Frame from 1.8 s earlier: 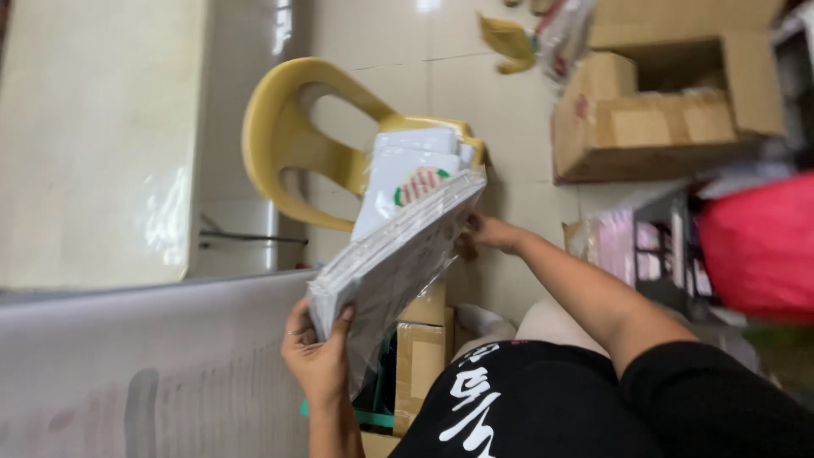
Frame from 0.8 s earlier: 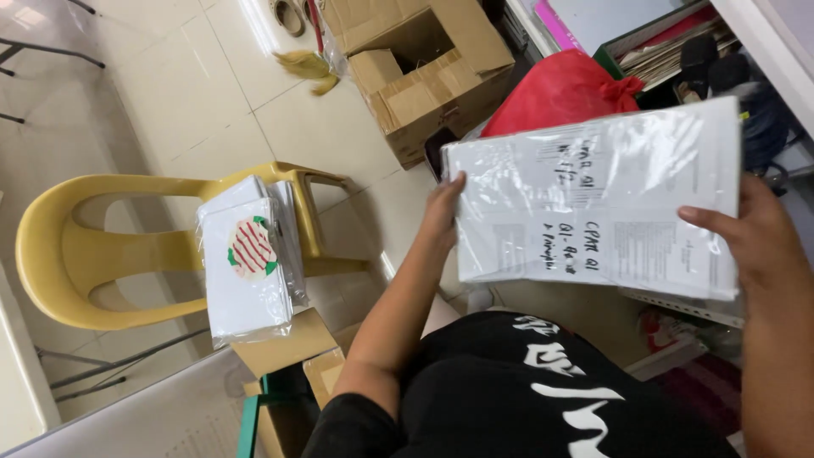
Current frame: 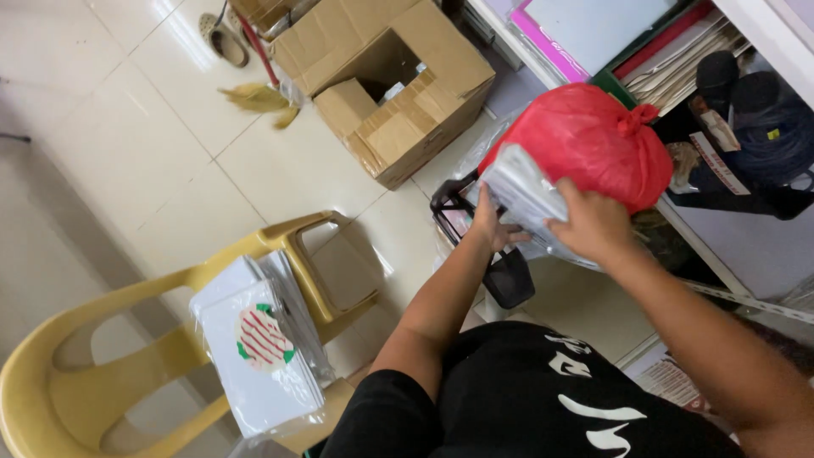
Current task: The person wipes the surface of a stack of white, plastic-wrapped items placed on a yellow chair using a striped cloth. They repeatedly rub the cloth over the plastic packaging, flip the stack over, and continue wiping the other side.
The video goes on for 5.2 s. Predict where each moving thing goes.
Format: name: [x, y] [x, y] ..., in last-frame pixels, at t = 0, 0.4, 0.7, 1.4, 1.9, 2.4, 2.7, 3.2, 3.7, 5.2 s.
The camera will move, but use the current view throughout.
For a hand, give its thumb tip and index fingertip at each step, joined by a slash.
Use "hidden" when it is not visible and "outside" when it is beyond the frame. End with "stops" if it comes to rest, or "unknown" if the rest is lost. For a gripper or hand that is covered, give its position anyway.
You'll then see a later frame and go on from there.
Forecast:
plastic-wrapped paper pack with bold black marker labels: [534, 201] [518, 189] [529, 195] [498, 216] [494, 233] [494, 233] hidden hidden hidden hidden
white cloth with red stripes and green patches: [263, 337] [263, 337] [263, 337] [263, 337] [263, 337] [263, 337] [211, 347] [93, 326] [48, 225] [94, 201]
left hand: [481, 182]/[500, 196] [483, 177]/[500, 191] [493, 181]/[497, 191] [425, 195]/[453, 191] [288, 303]/[303, 287] [225, 367]/[240, 336] [186, 387]/[204, 350] [200, 308]/[228, 287] [153, 224]/[164, 198] [177, 218]/[206, 217]
right hand: [546, 224]/[561, 193] [536, 211]/[550, 185] [552, 215]/[567, 191] [528, 239]/[540, 200] [452, 269]/[448, 239] [318, 315]/[308, 298] [294, 315]/[286, 300] [183, 261]/[180, 270] [96, 230]/[56, 219] [190, 175]/[193, 179]

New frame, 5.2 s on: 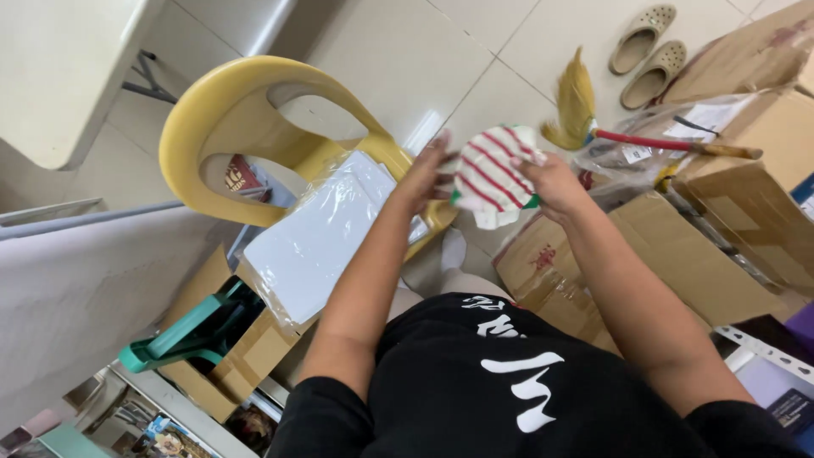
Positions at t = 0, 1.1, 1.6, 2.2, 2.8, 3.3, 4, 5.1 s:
white cloth with red stripes and green patches: [496, 174] [462, 172] [456, 180] [385, 250] [317, 224] [238, 274] [306, 191] [255, 261]
plastic-wrapped paper pack with blank back and thin handwritten label: [318, 244] [318, 244] [318, 244] [331, 233] [330, 221] [337, 208] [326, 224] [329, 210]
left hand: [443, 134]/[444, 140] [452, 140]/[476, 144] [428, 157]/[456, 155] [287, 270]/[256, 272] [280, 281]/[274, 282] [279, 281]/[281, 270] [274, 278]/[279, 284] [272, 272]/[275, 269]
right hand: [513, 161]/[505, 154] [466, 224]/[446, 183] [519, 141]/[486, 142] [419, 232]/[424, 214] [334, 239]/[337, 208] [271, 298]/[256, 278] [322, 187]/[318, 165] [272, 276]/[268, 252]

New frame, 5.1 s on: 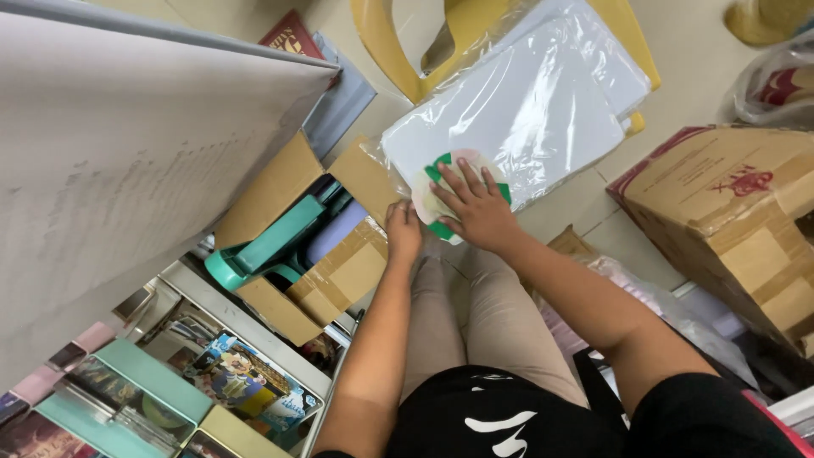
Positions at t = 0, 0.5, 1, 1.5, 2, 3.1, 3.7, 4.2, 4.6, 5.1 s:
white cloth with red stripes and green patches: [459, 193] [622, 126] [714, 79] [726, 8] [438, 190] [719, 65] outside [764, 41] [687, 32] outside
plastic-wrapped paper pack with blank back and thin handwritten label: [502, 125] [514, 119] [531, 94] [532, 94] [568, 80] [478, 79] outside [624, 56] [660, 26] [618, 49]
left hand: [412, 205]/[412, 201] [442, 212]/[439, 217] [438, 182]/[434, 201] [444, 191]/[437, 153] [424, 181]/[425, 159] [601, 53]/[601, 37] [651, 47]/outside [557, 100]/[581, 51] [571, 84]/[582, 42] [537, 119]/[551, 82]
right hand: [441, 214]/[435, 180] [616, 120]/[648, 112] [719, 70]/[770, 58] outside [463, 209]/[424, 181] [714, 86]/[740, 9] [811, 75]/outside [812, 61]/[812, 0] [703, 84]/[697, 19] [766, 4]/outside

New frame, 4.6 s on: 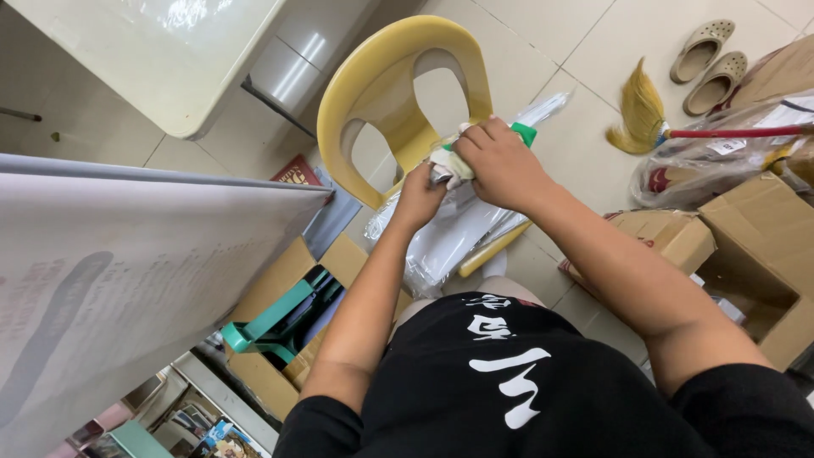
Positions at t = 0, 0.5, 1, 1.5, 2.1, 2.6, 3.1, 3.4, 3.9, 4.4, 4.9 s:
white cloth with red stripes and green patches: [468, 153] [521, 115] [483, 153] [490, 186] [482, 176] [577, 125] [537, 141] [487, 174] [526, 124] [564, 245] [693, 316]
plastic-wrapped paper pack with blank back and thin handwritten label: [490, 155] [481, 167] [510, 157] [510, 180] [500, 175] [501, 158] [509, 154] [493, 174] [469, 158] [520, 149] [609, 212]
left hand: [451, 183]/[451, 164] [434, 199]/[437, 182] [461, 185]/[452, 109] [431, 217]/[444, 174] [426, 221]/[429, 196] [414, 208]/[412, 191] [446, 211]/[398, 147] [448, 206]/[447, 181] [444, 198]/[440, 183] [473, 187]/[473, 158] [420, 196]/[454, 172]
right hand: [485, 171]/[468, 148] [525, 142]/[515, 109] [482, 160]/[481, 138] [498, 196]/[483, 174] [491, 179]/[471, 161] [583, 149]/[584, 87] [528, 156]/[506, 143] [479, 178]/[465, 170] [516, 145]/[519, 115] [594, 224]/[571, 220] [675, 293]/[717, 259]

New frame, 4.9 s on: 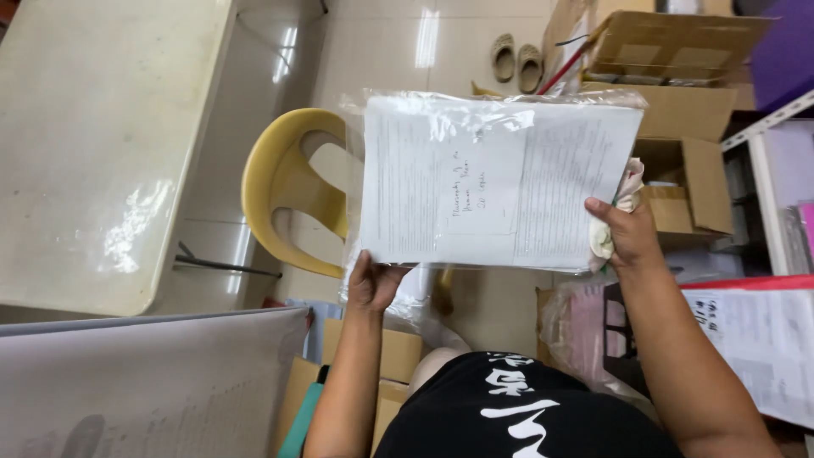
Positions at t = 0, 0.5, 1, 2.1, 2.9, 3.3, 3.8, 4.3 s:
white cloth with red stripes and green patches: [616, 214] [760, 265] [774, 326] [592, 251] [760, 197] [753, 132] [663, 210] [772, 217]
plastic-wrapped paper pack with blank back and thin handwritten label: [499, 182] [648, 242] [705, 303] [669, 231] [726, 227] [728, 223] [677, 182] outside
left hand: [364, 250]/[386, 223] [480, 239]/[474, 215] [569, 264]/[566, 251] [551, 226]/[552, 210] [565, 218]/[562, 194] [575, 210]/[576, 182] [545, 192]/[545, 171] [733, 143]/[704, 122]
right hand: [588, 205]/[599, 165] [730, 252]/[739, 208] [755, 305]/[760, 290] [571, 264]/[574, 228] [768, 188]/[813, 163] [710, 146]/[728, 111] [648, 229]/[647, 204] [742, 223]/[788, 203]

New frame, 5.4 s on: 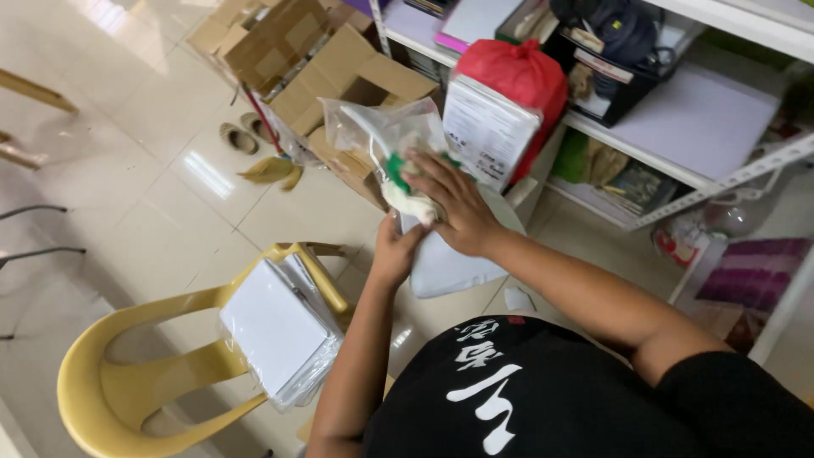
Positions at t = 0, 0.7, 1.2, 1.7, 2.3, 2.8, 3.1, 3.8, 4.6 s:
white cloth with red stripes and green patches: [413, 184] [615, 191] [659, 209] [616, 239] [648, 252] [455, 235] [427, 263] [384, 240] [374, 263]
plastic-wrapped paper pack with blank back and thin handwritten label: [439, 210] [541, 185] [683, 122] [623, 141] [639, 162] [639, 162] [639, 162] hidden hidden
left hand: [429, 224]/[422, 202] [463, 228]/[452, 209] [558, 157]/[548, 138] [548, 170]/[525, 145] [559, 183]/[533, 166] [429, 282]/[413, 273] [389, 286]/[398, 274] [366, 267]/[370, 247] [357, 269]/[338, 286]
right hand: [418, 216]/[405, 174] [588, 196]/[581, 167] [652, 196]/[663, 180] [617, 220]/[624, 227] [646, 236]/[637, 243] [467, 212]/[446, 226] [426, 232]/[412, 249] [409, 212]/[393, 206] [369, 261]/[375, 279]

